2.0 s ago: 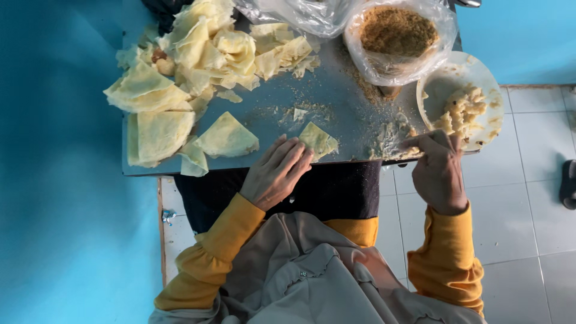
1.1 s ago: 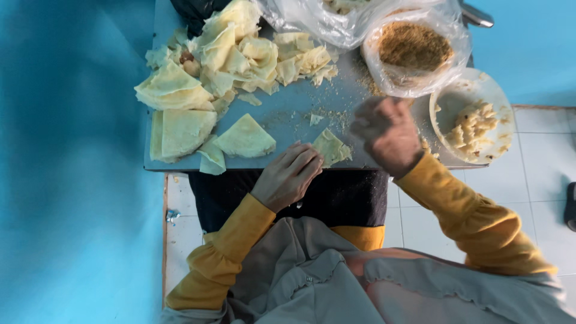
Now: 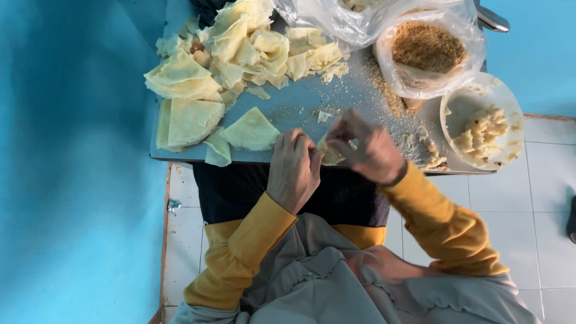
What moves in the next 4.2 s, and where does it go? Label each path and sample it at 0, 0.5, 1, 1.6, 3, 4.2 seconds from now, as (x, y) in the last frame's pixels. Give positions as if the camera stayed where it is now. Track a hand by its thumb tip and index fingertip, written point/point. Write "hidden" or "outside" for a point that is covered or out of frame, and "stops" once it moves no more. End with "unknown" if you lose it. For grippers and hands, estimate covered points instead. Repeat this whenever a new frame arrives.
thin triangular pastry wrapper: (329, 151) (335, 149) (339, 151) (334, 150) (332, 142) (336, 139)
left hand: (321, 154)/(311, 148) (323, 156)/(314, 150) (330, 172)/(332, 149) (324, 171)/(330, 151) (327, 154)/(328, 149) (322, 157)/(327, 145)
right hand: (334, 144)/(340, 135) (355, 154)/(364, 140) (358, 152)/(359, 133) (352, 151)/(355, 127) (350, 156)/(349, 139) (345, 150)/(343, 132)

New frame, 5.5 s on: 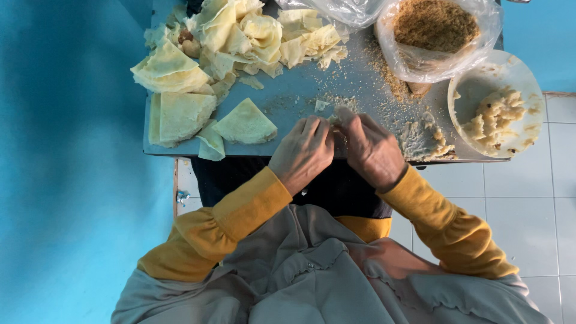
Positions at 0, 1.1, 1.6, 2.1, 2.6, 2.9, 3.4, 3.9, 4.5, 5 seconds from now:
thin triangular pastry wrapper: (336, 127) (329, 111) (323, 106) (327, 107) (323, 109) (331, 104) stops
left hand: (322, 142)/(320, 131) (262, 125)/(263, 103) (263, 124)/(263, 106) (265, 124)/(264, 106) (308, 123)/(312, 105) (320, 117)/(327, 107) (321, 117)/(324, 111) (316, 119)/(327, 111) (320, 118)/(326, 112) (325, 120)/(324, 113)
right hand: (340, 132)/(342, 111) (357, 102)/(348, 75) (349, 127)/(325, 98) (367, 116)/(343, 76) (338, 110)/(334, 76) (349, 118)/(337, 94) (333, 120)/(333, 76) (336, 93)/(335, 52) (376, 97)/(351, 67) (463, 159)/(440, 139)

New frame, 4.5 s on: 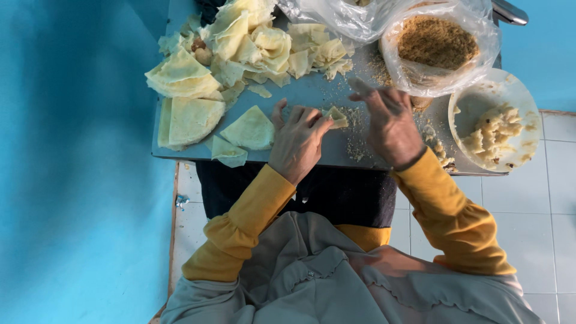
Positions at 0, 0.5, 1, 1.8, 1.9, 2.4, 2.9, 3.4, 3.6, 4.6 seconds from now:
right hand: (379, 110)/(356, 81) (462, 172)/(440, 152) (438, 169)/(423, 143) (359, 125)/(333, 110) (353, 126)/(330, 110) (362, 116)/(343, 102) (341, 125)/(337, 95) (337, 122)/(336, 88) (337, 121)/(338, 94) (343, 127)/(340, 102)

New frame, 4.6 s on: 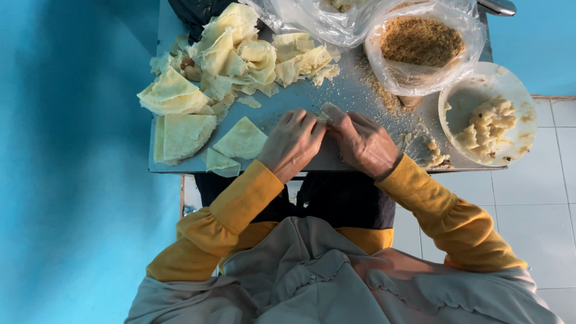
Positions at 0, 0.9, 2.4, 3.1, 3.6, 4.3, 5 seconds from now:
thin triangular pastry wrapper: hidden hidden hidden hidden (246, 129) (272, 105) (316, 142)
left hand: (313, 138)/(315, 127) (309, 140)/(302, 130) (256, 130)/(255, 113) (223, 132)/(229, 110) (240, 143)/(242, 135) (254, 146)/(250, 135) (304, 169)/(300, 153)
right hand: (335, 133)/(328, 109) (335, 139)/(331, 102) (325, 109)/(324, 69) (323, 29)/outside (263, 123)/(254, 76) (286, 91)/(276, 58) (446, 144)/(430, 119)

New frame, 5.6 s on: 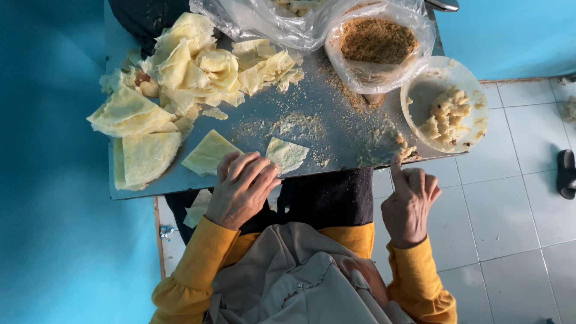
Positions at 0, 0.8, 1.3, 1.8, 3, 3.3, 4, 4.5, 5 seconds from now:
thin triangular pastry wrapper: (286, 155) (284, 154) (281, 151) (286, 152) (285, 151) (286, 149) (279, 139) stops
left hand: (279, 181)/(275, 168) (279, 178)/(281, 166) (276, 178)/(279, 166) (276, 179)/(274, 171) (274, 164)/(267, 160) (279, 171)/(280, 155) (277, 154)/(277, 148) (273, 157)/(275, 145) (274, 157)/(273, 151)
right hand: (404, 192)/(393, 159) (305, 152)/(272, 137) (314, 163)/(288, 151) (355, 49)/(359, 28) (305, 143)/(301, 133) (307, 144)/(296, 123) (285, 151)/(273, 120) (287, 145)/(278, 118) (289, 147)/(281, 129)

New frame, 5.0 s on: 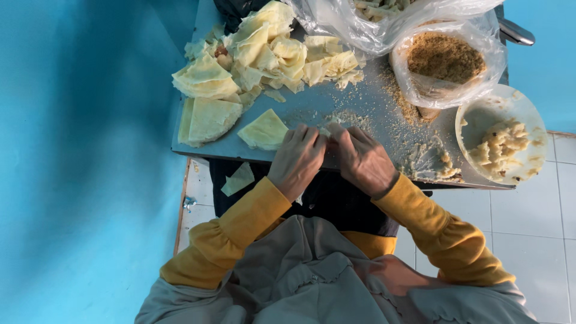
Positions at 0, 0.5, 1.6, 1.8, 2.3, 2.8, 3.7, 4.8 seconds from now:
thin triangular pastry wrapper: hidden hidden hidden (263, 127) (332, 91) (332, 150) stops
left hand: (317, 152)/(318, 146) (316, 160)/(319, 142) (257, 154)/(255, 135) (256, 159)/(259, 137) (270, 155)/(271, 136) (319, 171)/(320, 157) stops
right hand: (335, 144)/(334, 125) (337, 143)/(333, 120) (299, 124)/(281, 95) (279, 129)/(274, 97) (344, 81)/(351, 57) (425, 161)/(413, 141) (464, 210)/(445, 174) (347, 158)/(327, 137)

